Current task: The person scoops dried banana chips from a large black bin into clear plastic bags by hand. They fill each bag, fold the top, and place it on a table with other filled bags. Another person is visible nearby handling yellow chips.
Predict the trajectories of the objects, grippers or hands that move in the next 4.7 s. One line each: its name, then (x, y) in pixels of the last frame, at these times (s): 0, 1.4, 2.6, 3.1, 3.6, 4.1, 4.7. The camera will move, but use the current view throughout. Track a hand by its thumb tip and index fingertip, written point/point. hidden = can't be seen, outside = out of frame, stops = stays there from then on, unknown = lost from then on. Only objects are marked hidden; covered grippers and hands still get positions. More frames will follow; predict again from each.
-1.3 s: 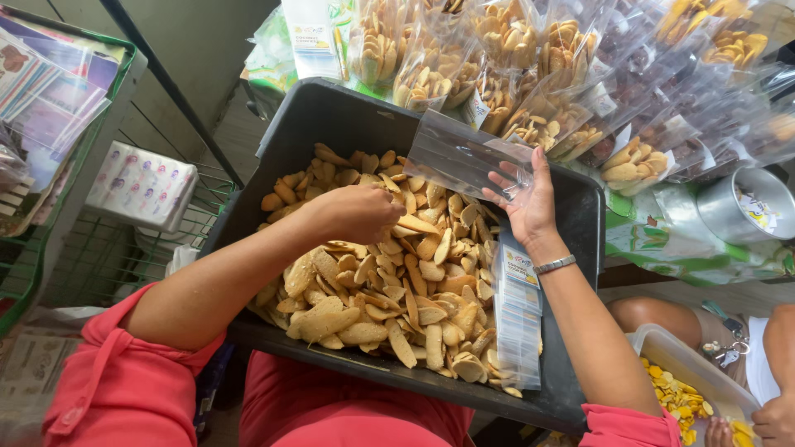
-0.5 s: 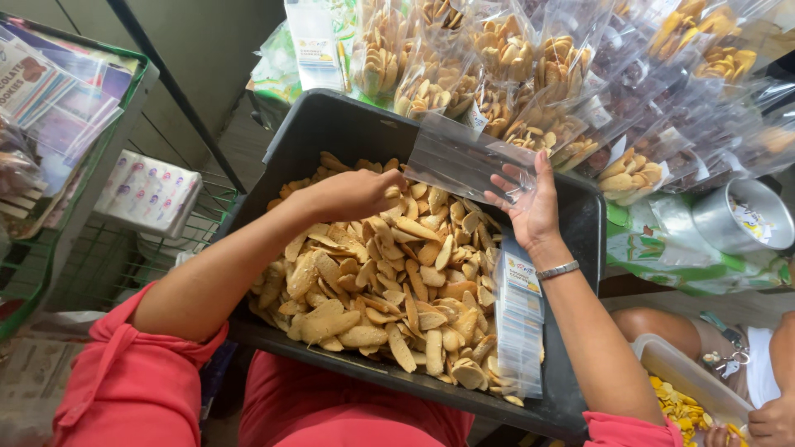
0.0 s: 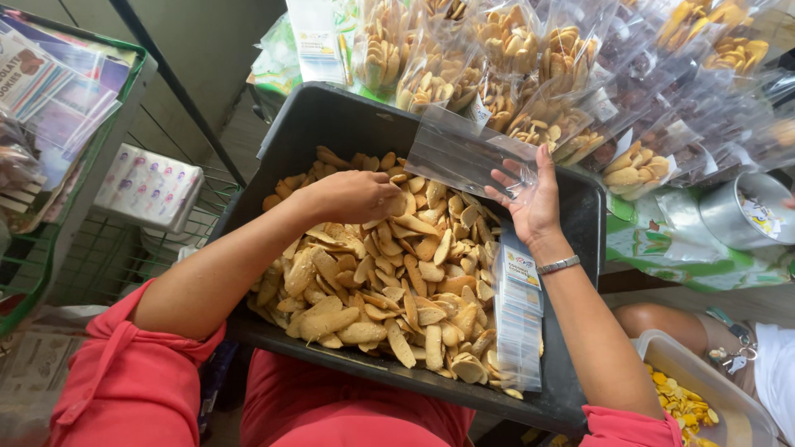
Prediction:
clear plastic bag: (472, 154) (471, 158) (470, 162) (469, 157) (480, 151) (480, 153) (488, 150)
handful of banana chips: (393, 202) (390, 215) (389, 210) (391, 210) (387, 213) (391, 230) (406, 209)
left hand: (390, 211)/(397, 191) (395, 232)/(402, 208) (393, 220)/(394, 212) (400, 211)/(402, 190) (389, 236)/(408, 200) (386, 249)/(412, 230) (402, 224)/(407, 214)
right hand: (549, 150)/(522, 153) (544, 151)/(521, 152) (541, 153)/(516, 154) (543, 149)/(517, 152) (561, 149)/(535, 150) (559, 151)/(531, 153) (568, 153)/(540, 153)

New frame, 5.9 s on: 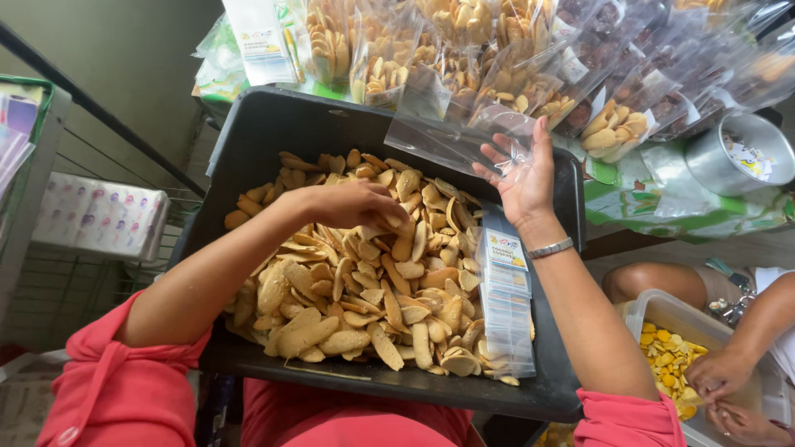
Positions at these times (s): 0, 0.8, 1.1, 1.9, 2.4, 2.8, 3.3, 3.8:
clear plastic bag: (457, 132) (451, 131) (452, 132) (447, 135) (448, 134) (470, 121) (428, 164) (422, 168)
handful of banana chips: (393, 223) (381, 203) (390, 209) (413, 232) (413, 231) (359, 106) (371, 163) (378, 165)
left hand: (388, 232)/(415, 222) (371, 216)/(386, 195) (388, 217)/(394, 199) (430, 232)/(437, 198) (415, 251)/(422, 219) (355, 138)/(355, 100) (372, 189)/(393, 145) (372, 177)/(390, 141)
right hand: (547, 124)/(516, 127) (536, 122)/(510, 126) (534, 123)/(509, 127) (528, 127)/(505, 129) (528, 127)/(503, 130) (557, 123)/(521, 121) (499, 130)/(458, 139) (499, 140)/(461, 138)

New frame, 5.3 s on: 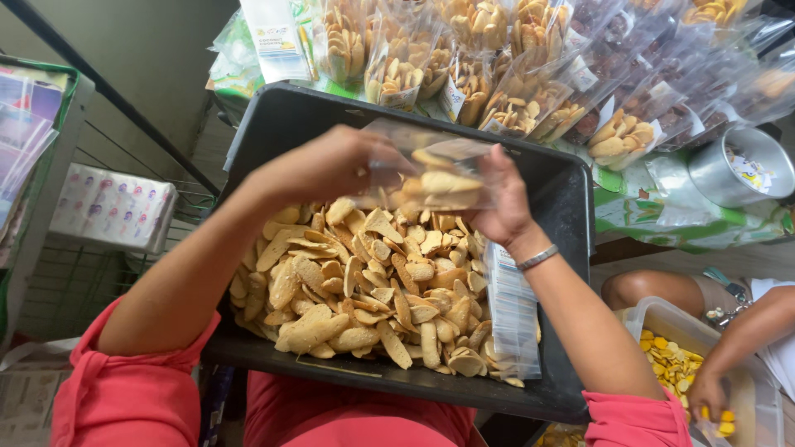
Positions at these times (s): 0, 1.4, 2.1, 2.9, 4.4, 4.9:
clear plastic bag: (429, 168) (458, 133) (453, 134) (453, 135) (465, 132) (466, 130)
handful of banana chips: (442, 181) (479, 149) (475, 151) (476, 151) (485, 151) (485, 149)
handful of banana chips: hidden (361, 199) (362, 193) (375, 188) (394, 190) (420, 212)
left hand: (387, 182)/(412, 174) (362, 206)/(364, 203) (365, 191)/(358, 174) (384, 186)/(373, 181) (401, 213)/(404, 176) (416, 234)/(429, 194)
right hand: (500, 149)/(450, 146) (548, 125)/(499, 115) (544, 126)/(496, 115) (545, 127)/(495, 116) (559, 125)/(504, 113) (559, 125)/(504, 114)

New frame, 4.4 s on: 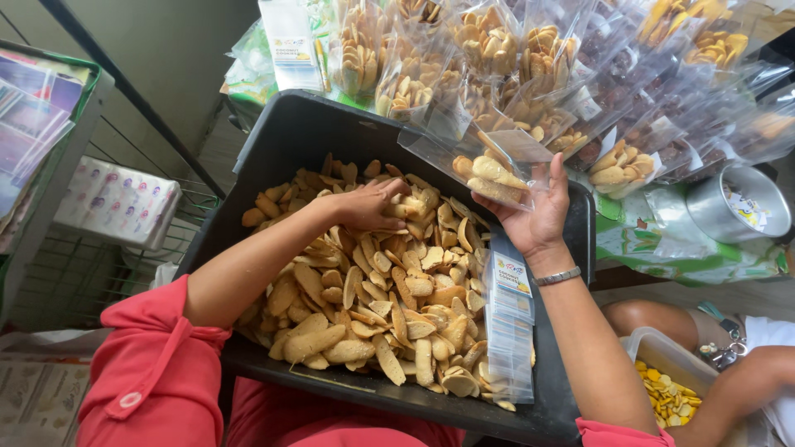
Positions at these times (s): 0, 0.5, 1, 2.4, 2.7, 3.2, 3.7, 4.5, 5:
clear plastic bag: (475, 156) (476, 155) (473, 155) (469, 157) (469, 157) (467, 158) (469, 158) (491, 148) (443, 187)
handful of banana chips: (400, 206) (424, 230) (389, 211) (426, 232) (426, 207) (392, 223) (416, 245) (405, 147) (444, 178)
left hand: (406, 230)/(410, 193) (420, 252)/(434, 212) (381, 222)/(398, 198) (424, 250)/(425, 218) (427, 220)/(420, 208) (388, 243)/(396, 211) (410, 264)/(417, 228) (397, 168)/(403, 135) (423, 196)/(437, 164)
right hand: (566, 157)/(512, 142) (566, 157)/(513, 142) (566, 155)/(511, 140) (556, 158)/(508, 146) (558, 156)/(505, 145) (555, 157)/(505, 145) (556, 157)/(508, 145) (578, 157)/(524, 138) (514, 176)/(471, 168)

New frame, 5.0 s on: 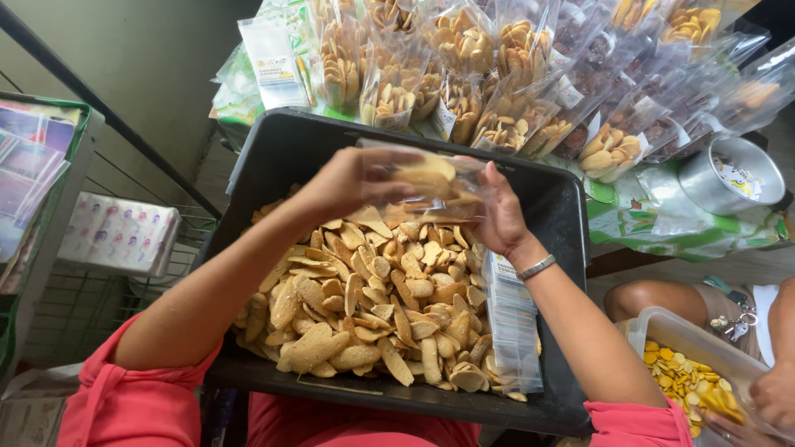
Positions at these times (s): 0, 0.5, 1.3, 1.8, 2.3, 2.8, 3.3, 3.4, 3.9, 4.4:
clear plastic bag: (425, 183) (423, 167) (451, 143) (449, 141) (455, 143) stops
handful of banana chips: (425, 174) (451, 180) (479, 151) stops
handful of banana chips: hidden hidden hidden (362, 211) (393, 235) (375, 189) (406, 217) (411, 228) (418, 244) (411, 246)
left hand: (405, 194)/(417, 161) (358, 148)/(374, 132) (352, 229)/(341, 193) (368, 233)/(358, 196) (397, 252)/(389, 236) (384, 195)/(383, 181) (412, 230)/(411, 213) (424, 233)/(420, 213) (407, 241)/(422, 206) (403, 262)/(418, 247)
right hand: (493, 165)/(452, 161) (499, 155)/(444, 159) (531, 142)/(478, 139) stops

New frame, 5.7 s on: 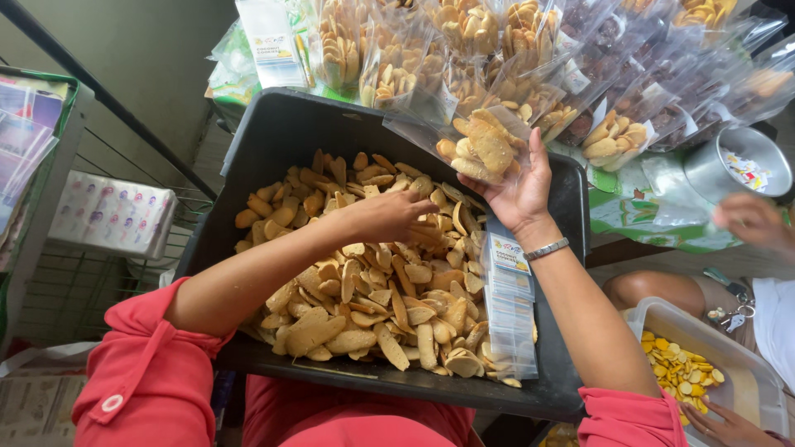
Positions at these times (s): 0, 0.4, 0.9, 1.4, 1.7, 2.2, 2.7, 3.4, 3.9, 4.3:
clear plastic bag: (457, 135) (464, 133) (465, 133) (467, 130) (460, 131) (463, 133) (442, 148) (418, 195) (442, 153) (464, 135)
handful of banana chips: (489, 143) (493, 143) (494, 142) (495, 141) (487, 143) (490, 142) (472, 158) hidden hidden hidden
handful of banana chips: (424, 228) (424, 181) (403, 168) (363, 191) (368, 190) (383, 156) (402, 158) (446, 200) (466, 168) (484, 155)
left hand: (416, 244)/(433, 214) (425, 187)/(419, 174) (408, 178)/(391, 173) (352, 208)/(380, 200) (355, 205)/(384, 194) (373, 153)/(376, 146) (386, 153)/(391, 140) (420, 195)/(434, 185) (381, 158)/(386, 153) (355, 260)/(381, 247)
right hand: (543, 130)/(490, 124) (547, 131)/(493, 126) (550, 134)/(495, 127) (549, 131)/(495, 125) (542, 132)/(490, 128) (542, 132)/(490, 127) (514, 137)/(468, 136) (496, 153)/(430, 186) (506, 143)/(459, 150) (531, 134)/(488, 132)

